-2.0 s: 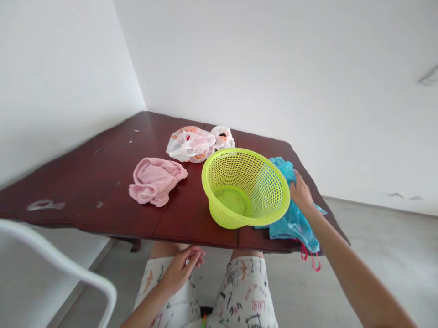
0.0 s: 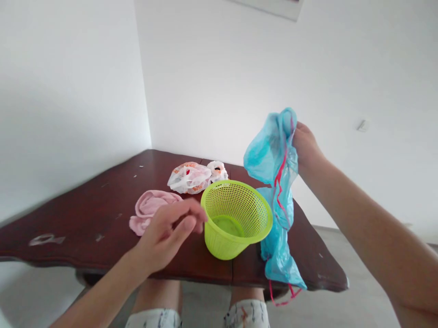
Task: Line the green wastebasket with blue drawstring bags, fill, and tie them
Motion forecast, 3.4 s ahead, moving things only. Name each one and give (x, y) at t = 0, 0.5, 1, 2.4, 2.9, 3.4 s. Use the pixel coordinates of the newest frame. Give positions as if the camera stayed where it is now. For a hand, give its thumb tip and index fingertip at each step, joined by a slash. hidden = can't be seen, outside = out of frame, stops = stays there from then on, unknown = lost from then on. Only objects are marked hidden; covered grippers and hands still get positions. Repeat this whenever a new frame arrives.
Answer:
blue drawstring bag: hidden (250, 196) (255, 210) (255, 150) (252, 158) (250, 175)
left hand: (196, 220)/(204, 226) (241, 169)/(238, 176) (259, 178)/(252, 173) unknown

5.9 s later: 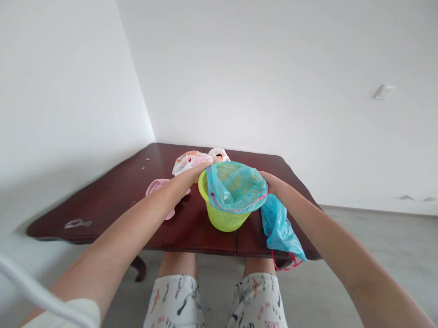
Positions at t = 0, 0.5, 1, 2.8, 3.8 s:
blue drawstring bag: (236, 187) (231, 191) (228, 194) (233, 194) (233, 188)
right hand: (245, 175)/(244, 175) (265, 182)/(266, 177) (267, 209)/(260, 206) unknown

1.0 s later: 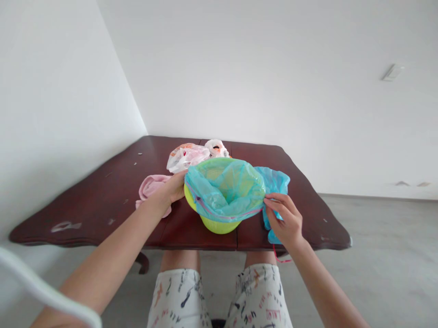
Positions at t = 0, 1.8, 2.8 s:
blue drawstring bag: (226, 190) (232, 190) (232, 183)
green mesh wastebasket: (223, 199) (230, 198) (232, 190)
left hand: (201, 171)/(203, 171) (225, 226)/(214, 221) (239, 218)/(231, 206)

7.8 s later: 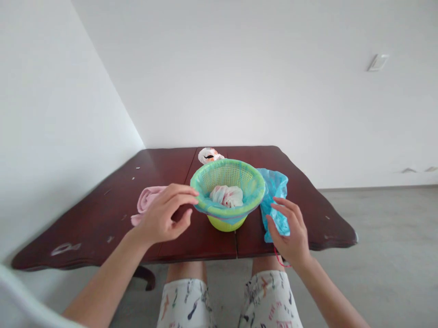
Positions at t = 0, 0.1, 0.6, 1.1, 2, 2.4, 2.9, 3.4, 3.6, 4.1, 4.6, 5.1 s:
blue drawstring bag: (228, 189) (228, 189) (228, 188) (228, 184) (231, 182) (235, 179) (235, 176) (234, 169) (237, 167) (236, 175) (240, 170) (240, 169)
left hand: (194, 202)/(201, 198) (198, 213)/(202, 207) (201, 206)/(206, 206) (189, 181)/(185, 186) (183, 166)/(191, 167) (197, 168)/(199, 178) (230, 160)/(222, 162) (217, 149)/(214, 147) (210, 152)/(209, 149) (201, 169)/(193, 170) (187, 129)/(191, 133) (206, 147)/(199, 121)
right hand: (271, 213)/(271, 203) (262, 219)/(261, 210) (253, 208)/(247, 208) (265, 181)/(261, 181) (285, 144)/(278, 144) (269, 161)/(266, 160) (259, 153)/(262, 157) (258, 133)/(261, 142) (273, 133)/(274, 144) (288, 174)/(295, 170) (313, 141)/(303, 144) (300, 147)/(300, 126)

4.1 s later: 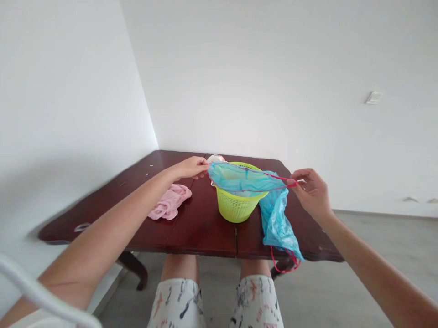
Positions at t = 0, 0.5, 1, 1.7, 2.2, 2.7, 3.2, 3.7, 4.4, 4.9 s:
blue drawstring bag: (243, 179) (248, 176) (248, 175) (246, 180) (241, 183) (238, 183) (244, 193) (247, 183) (251, 184) (250, 169)
left hand: (216, 170)/(208, 171) (211, 137)/(213, 140) (226, 151)/(220, 132) (269, 158)/(267, 127) (265, 139)/(250, 161) (243, 134)/(249, 148) (256, 162)/(267, 157) (259, 205)/(274, 209) (245, 184)/(245, 184) (233, 203)/(227, 181)
right hand: (288, 179)/(294, 179) (308, 156)/(302, 158) (299, 159)/(299, 144) (263, 128)/(271, 138) (257, 150)/(254, 150) (249, 168)/(249, 169) (254, 158)/(244, 164) (258, 152)/(259, 164) (246, 189)/(250, 171) (268, 137)/(273, 138)

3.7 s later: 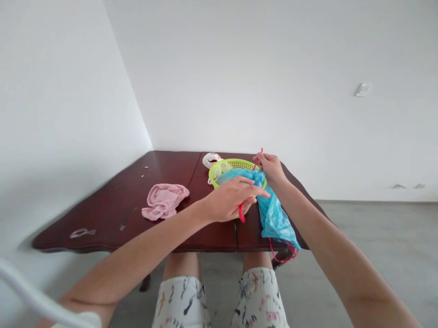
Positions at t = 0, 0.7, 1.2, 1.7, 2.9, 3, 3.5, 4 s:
blue drawstring bag: (243, 179) (247, 180) (246, 165) (250, 133) (245, 157) stops
pink cloth: (164, 200) (164, 200) (164, 200) (164, 200) (170, 208) (174, 216) (197, 242) (223, 261)
left hand: (255, 199)/(270, 202) (241, 180)/(241, 180) (231, 199)/(224, 178) (229, 200)/(223, 185) (166, 220)/(166, 206) (172, 230)/(172, 215) (189, 259)/(197, 239) (223, 299)/(231, 253)
right hand: (252, 148)/(254, 160) (242, 184)/(245, 167) (261, 132)/(267, 133) (247, 123)/(253, 108) unknown

